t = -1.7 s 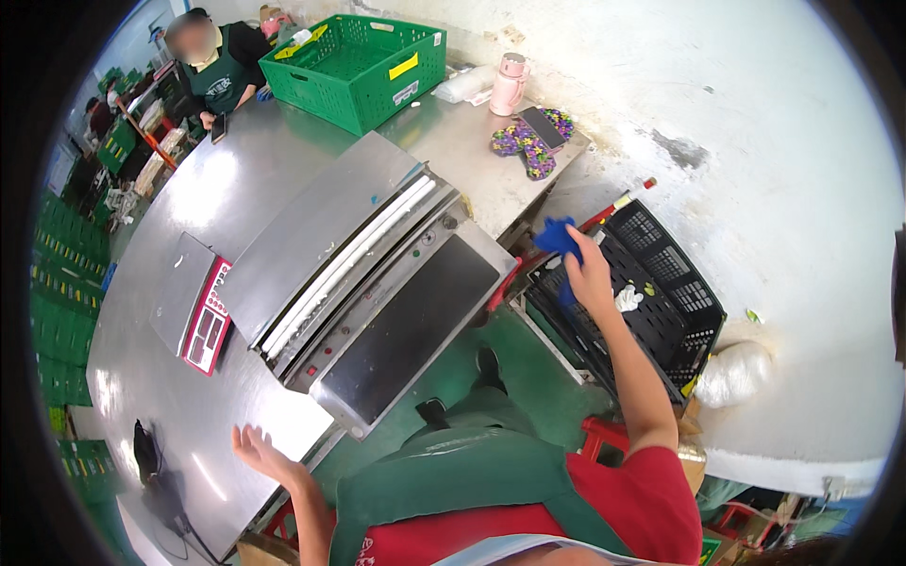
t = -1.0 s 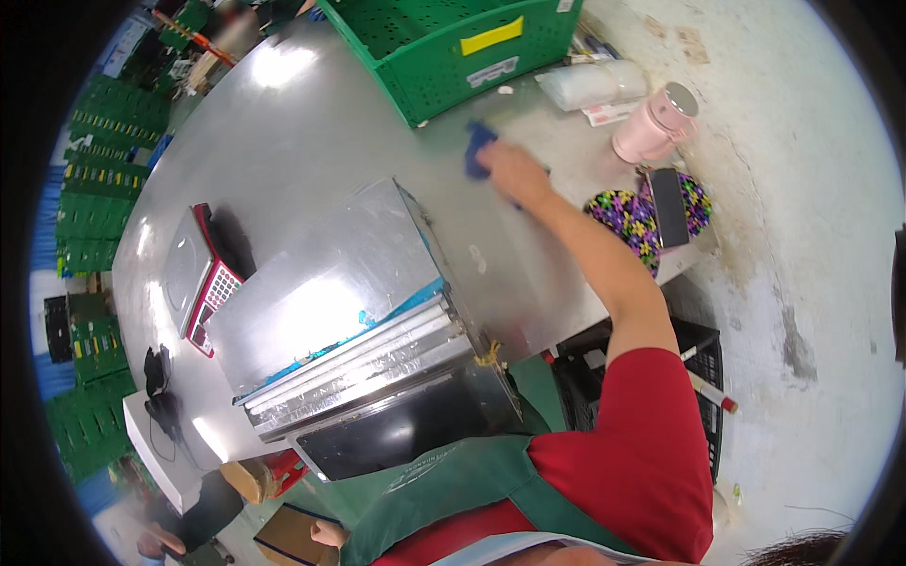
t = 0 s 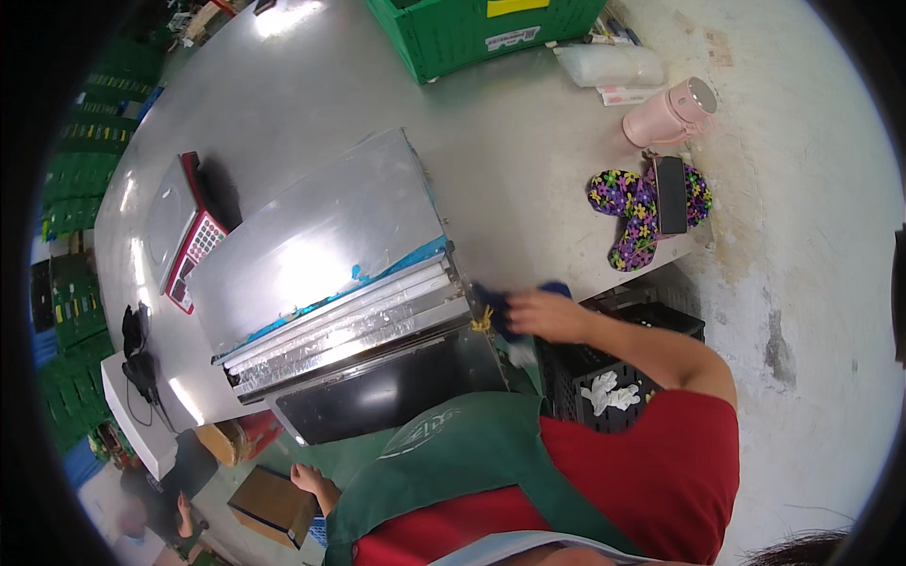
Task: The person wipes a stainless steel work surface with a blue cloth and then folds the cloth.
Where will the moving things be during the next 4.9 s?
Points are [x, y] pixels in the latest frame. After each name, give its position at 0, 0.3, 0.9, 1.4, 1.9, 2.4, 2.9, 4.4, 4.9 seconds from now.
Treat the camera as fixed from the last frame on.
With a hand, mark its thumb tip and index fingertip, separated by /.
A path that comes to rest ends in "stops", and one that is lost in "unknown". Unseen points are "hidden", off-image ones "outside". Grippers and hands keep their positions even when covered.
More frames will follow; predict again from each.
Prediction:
blue cloth: [504, 307] [538, 327] [525, 382] [616, 345] [654, 336] [344, 329] [319, 235] [249, 317] [360, 325]
metal film wrapping machine: [347, 304] [347, 304] [348, 306] [450, 274] [461, 252] stops
left hand: [294, 457]/[291, 455] [260, 436]/[257, 432] [277, 359]/[289, 348] [349, 341]/[364, 330] [341, 341]/[345, 325] [256, 361]/[259, 351] [245, 359]/[243, 353] [235, 416]/[228, 404] [252, 411]/[273, 407]
right hand: [529, 326]/[513, 323] [544, 326]/[533, 322] [527, 339]/[510, 333] [630, 305]/[611, 298] [665, 332]/[665, 318] [344, 336]/[355, 314] [323, 261]/[321, 240] [256, 333]/[252, 323] [358, 343]/[360, 326]

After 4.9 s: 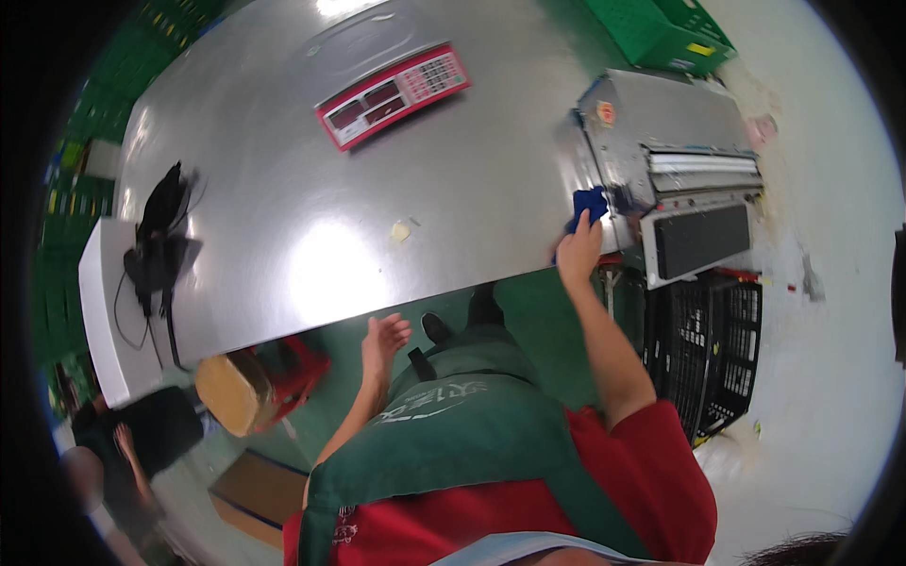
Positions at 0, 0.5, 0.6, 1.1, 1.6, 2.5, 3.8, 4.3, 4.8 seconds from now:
blue cloth: [587, 208] [406, 155] [406, 149] [403, 228] [296, 262] [496, 118] [590, 177] [446, 83] [539, 70]
small pale cabbage scrap: [401, 231] [401, 231] [401, 231] [415, 314] [369, 335] hidden hidden hidden hidden
left hand: [370, 317]/[399, 317] [398, 308]/[431, 306] [406, 301]/[441, 301] [415, 300]/[432, 294] [365, 329]/[378, 316] [307, 224]/[321, 219] [373, 202]/[385, 213] [307, 200]/[307, 211] [308, 207]/[308, 214]
right hand: [575, 228]/[587, 209] [426, 160]/[411, 137] [423, 160]/[403, 145] [438, 222]/[409, 213] [325, 268]/[305, 269] [500, 95]/[490, 90] [581, 139]/[582, 143] [445, 107]/[429, 102] [512, 88]/[520, 67]

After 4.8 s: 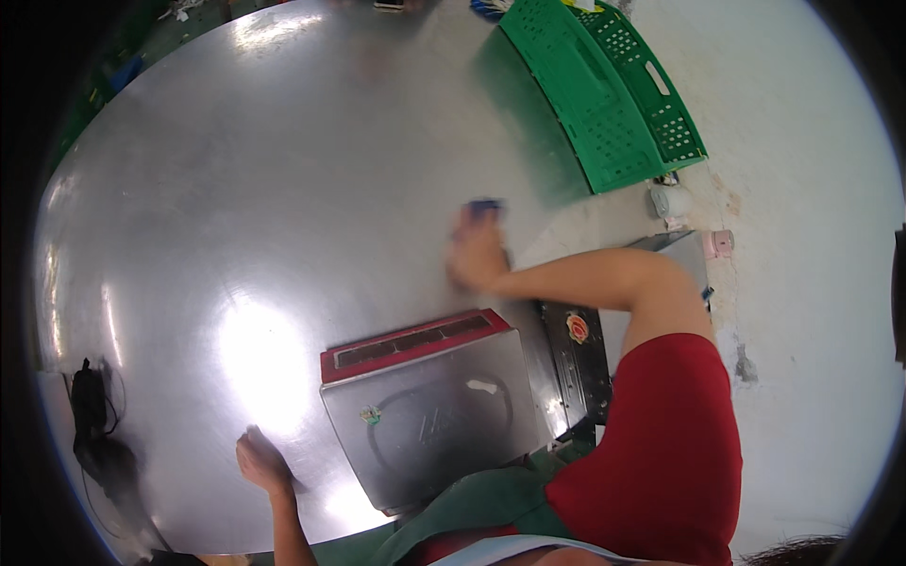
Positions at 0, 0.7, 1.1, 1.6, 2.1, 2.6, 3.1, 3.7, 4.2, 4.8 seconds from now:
blue cloth: [486, 216] [310, 152] [485, 124] [224, 328] [580, 236] [453, 217] [298, 267] [216, 363] [533, 139] [171, 241]
left hand: [250, 435]/[251, 437] [248, 438]/[254, 445] [254, 428]/[259, 436] [253, 432]/[255, 440] [252, 430]/[255, 439] [249, 431]/[253, 440] [254, 436]/[259, 444] [260, 426]/[261, 438] [261, 420]/[267, 433] [254, 435]/[260, 443]
right hand: [451, 244]/[461, 210] [282, 166]/[284, 151] [462, 138]/[469, 122] [242, 361]/[220, 354] [569, 235]/[580, 203] [453, 230]/[445, 215] [322, 286]/[303, 276] [235, 374]/[226, 371] [544, 108]/[547, 108] [190, 272]/[181, 261]

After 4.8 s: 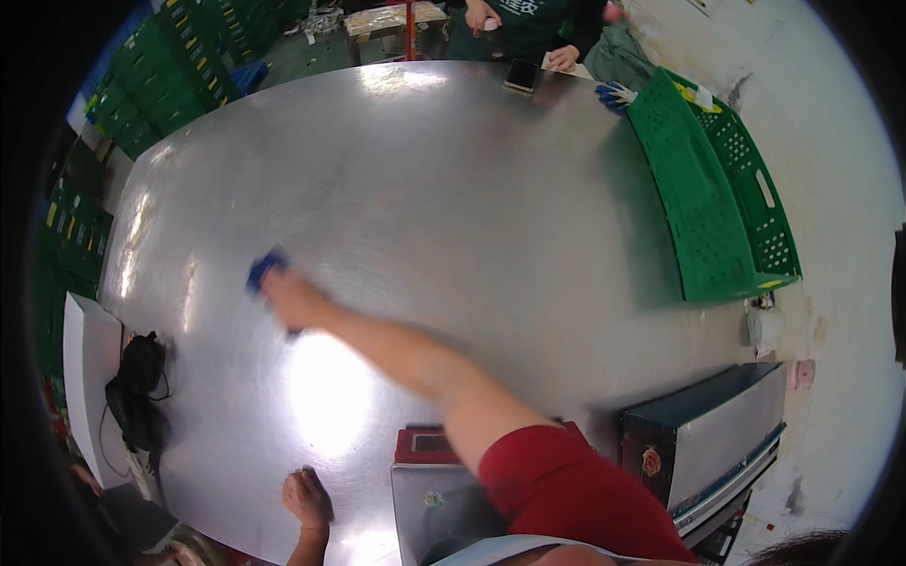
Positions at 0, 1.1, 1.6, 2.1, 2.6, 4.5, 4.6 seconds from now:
blue cloth: [269, 275] [393, 164] [259, 368] [258, 525] [413, 357] outside outside
left hand: [303, 472]/[307, 480] [300, 486]/[303, 494] [325, 470]/[322, 479] [303, 561]/[314, 559] [305, 560]/[315, 562] outside outside
right hand: [282, 310]/[275, 296] [391, 186]/[388, 169] [281, 384]/[253, 367] [282, 530]/[263, 530] [398, 371]/[400, 333] outside/[291, 563] outside

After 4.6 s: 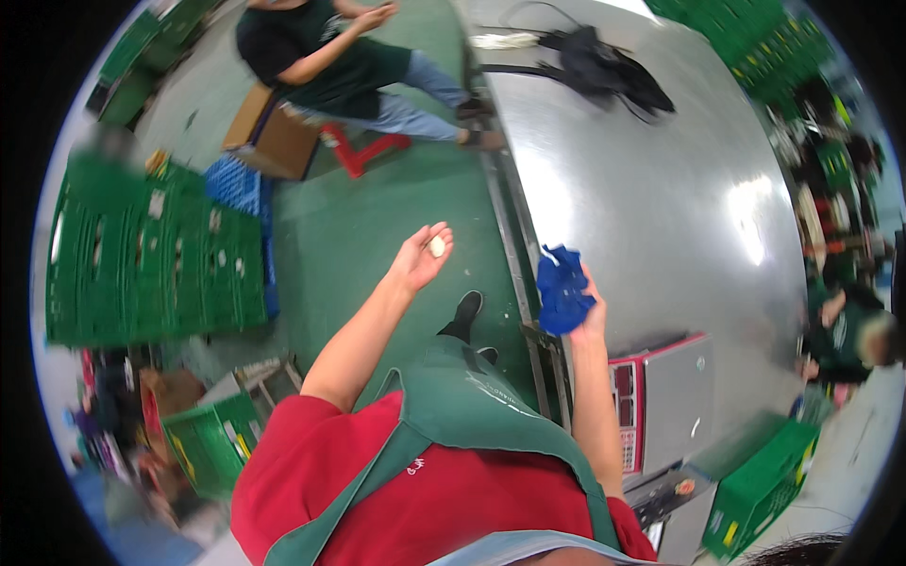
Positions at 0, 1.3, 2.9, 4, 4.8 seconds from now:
blue cloth: [562, 290] [247, 154] [252, 47] outside outside
small pale cabbage scrap: [437, 246] [178, 153] hidden hidden hidden
left hand: [419, 229]/[437, 226] [168, 147]/[173, 144] [236, 122]/[240, 118] outside outside
right hand: [576, 278]/[562, 251] [247, 146]/[244, 143] [254, 46]/[260, 38] outside outside

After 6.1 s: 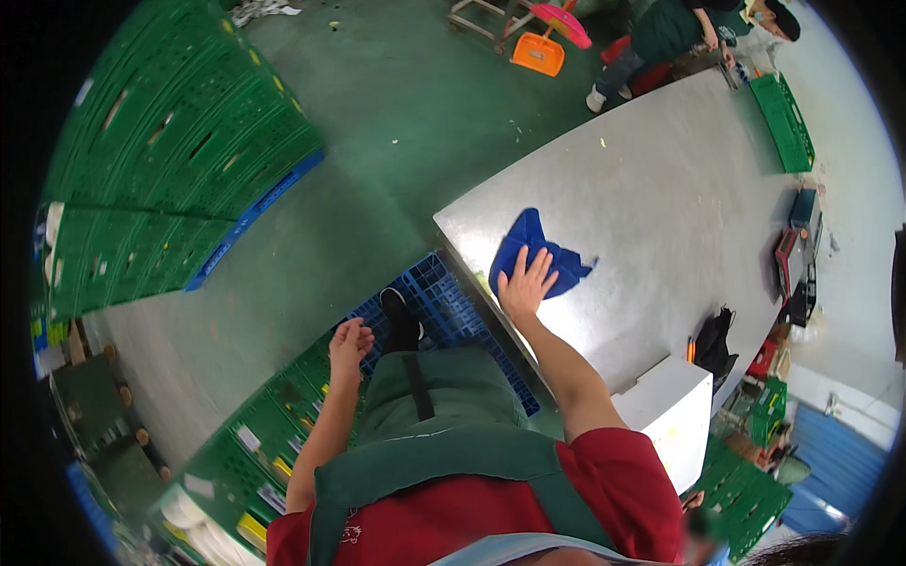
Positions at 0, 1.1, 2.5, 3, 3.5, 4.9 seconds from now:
blue cloth: [537, 259] [559, 173] [548, 330] [546, 181] [595, 328] [564, 203]
left hand: [353, 322]/[360, 319] [381, 105]/[383, 110] [615, 145]/[622, 144] [530, 159]/[549, 182] [591, 328]/[609, 347] [556, 159]/[576, 188]
right hand: [501, 275]/[526, 247] [527, 160]/[560, 158] [553, 318]/[553, 345] [527, 149]/[547, 165] [591, 316]/[606, 333] [570, 164]/[581, 177]

